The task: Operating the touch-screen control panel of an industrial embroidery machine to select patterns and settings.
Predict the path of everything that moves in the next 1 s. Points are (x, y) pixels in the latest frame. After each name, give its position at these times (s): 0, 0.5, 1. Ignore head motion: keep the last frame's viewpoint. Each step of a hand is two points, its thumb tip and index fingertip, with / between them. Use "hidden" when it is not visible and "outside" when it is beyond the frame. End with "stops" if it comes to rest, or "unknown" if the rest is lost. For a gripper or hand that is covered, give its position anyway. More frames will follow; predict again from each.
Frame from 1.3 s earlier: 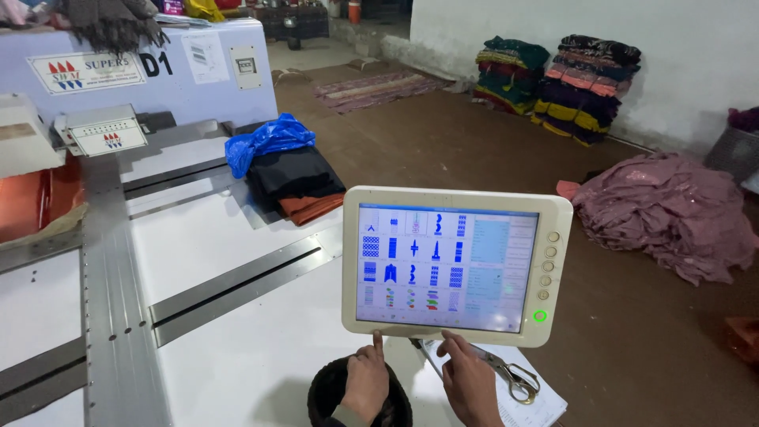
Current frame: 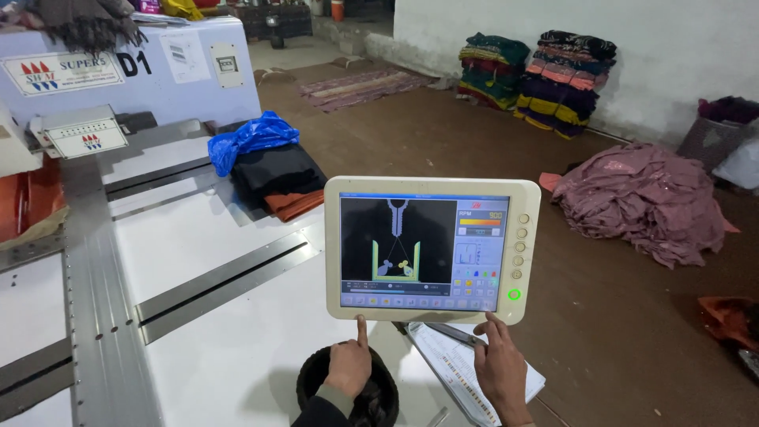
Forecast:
left hand: (361, 356)/(361, 318) (406, 371)/(388, 316) (398, 390)/(372, 333)
right hand: (484, 347)/(479, 337) (424, 345)/(432, 326) (415, 368)/(430, 345)

